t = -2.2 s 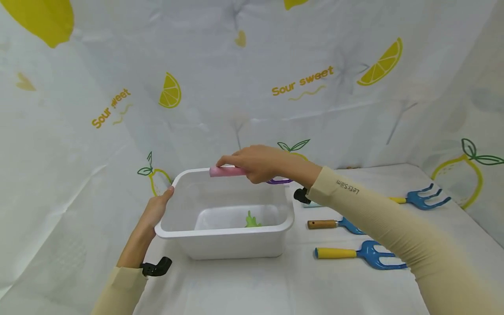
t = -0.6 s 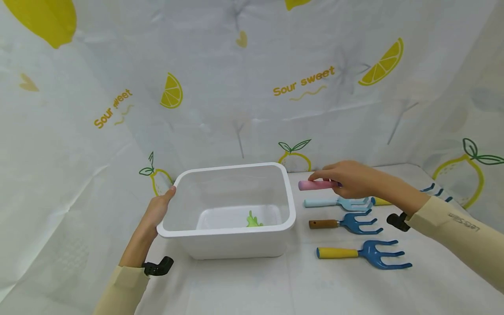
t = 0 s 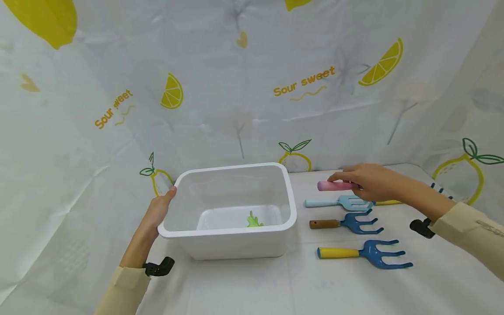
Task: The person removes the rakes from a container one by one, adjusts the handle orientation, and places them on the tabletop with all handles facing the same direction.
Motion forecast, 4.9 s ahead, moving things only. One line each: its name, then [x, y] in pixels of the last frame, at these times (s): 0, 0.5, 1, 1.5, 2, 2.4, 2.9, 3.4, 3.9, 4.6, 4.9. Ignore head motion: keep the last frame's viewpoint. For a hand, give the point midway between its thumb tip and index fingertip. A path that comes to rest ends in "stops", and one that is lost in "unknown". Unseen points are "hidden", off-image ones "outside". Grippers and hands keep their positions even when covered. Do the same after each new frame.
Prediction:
purple rake with pink handle: [348, 186] [370, 186] [392, 191] [416, 206] [415, 218] [418, 219] [415, 219] [414, 218] [408, 221] stops
right hand: [348, 189] [364, 191] [388, 197] [415, 211] [416, 222] [419, 226] [414, 226] [414, 227] [403, 222] [364, 201] [337, 191]

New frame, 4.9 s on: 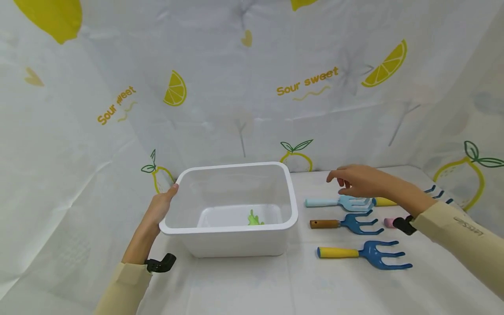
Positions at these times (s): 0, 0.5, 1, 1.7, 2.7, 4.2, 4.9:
green rake with wooden handle: [254, 220] [254, 220] [254, 220] [254, 220] [254, 220] [254, 220] [243, 225]
right hand: [338, 192] [304, 178] [274, 171] [235, 173] [223, 200] [230, 230] [231, 228]

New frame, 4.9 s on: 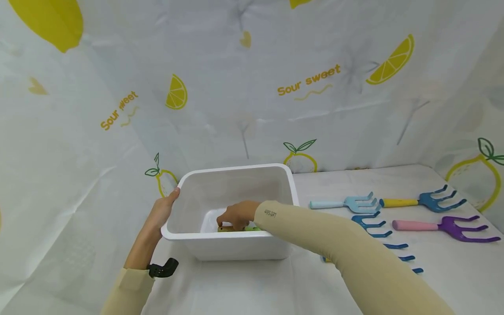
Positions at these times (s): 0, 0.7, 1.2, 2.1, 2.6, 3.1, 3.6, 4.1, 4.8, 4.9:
green rake with wooden handle: [244, 228] [239, 226] [233, 220] [225, 212] [221, 208] [218, 205] [221, 197] [226, 190] [249, 178] [252, 178]
right hand: [234, 231] [227, 228] [225, 223] [222, 216] [220, 210] [217, 207] [220, 199] [226, 190] [250, 179] [253, 179]

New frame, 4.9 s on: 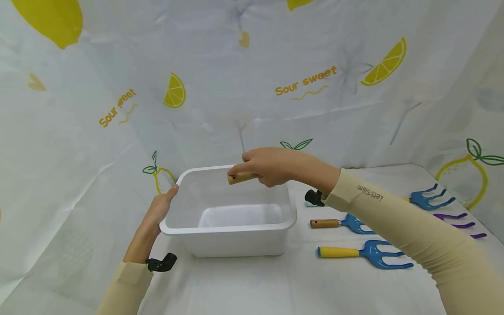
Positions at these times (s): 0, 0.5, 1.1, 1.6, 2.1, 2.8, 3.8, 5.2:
green rake with wooden handle: [250, 176] [273, 174] [300, 174] [320, 176] [340, 181] [363, 189] [427, 235] [438, 257]
right hand: [251, 177] [274, 176] [303, 177] [321, 181] [340, 187] [362, 196] [420, 237] [427, 260]

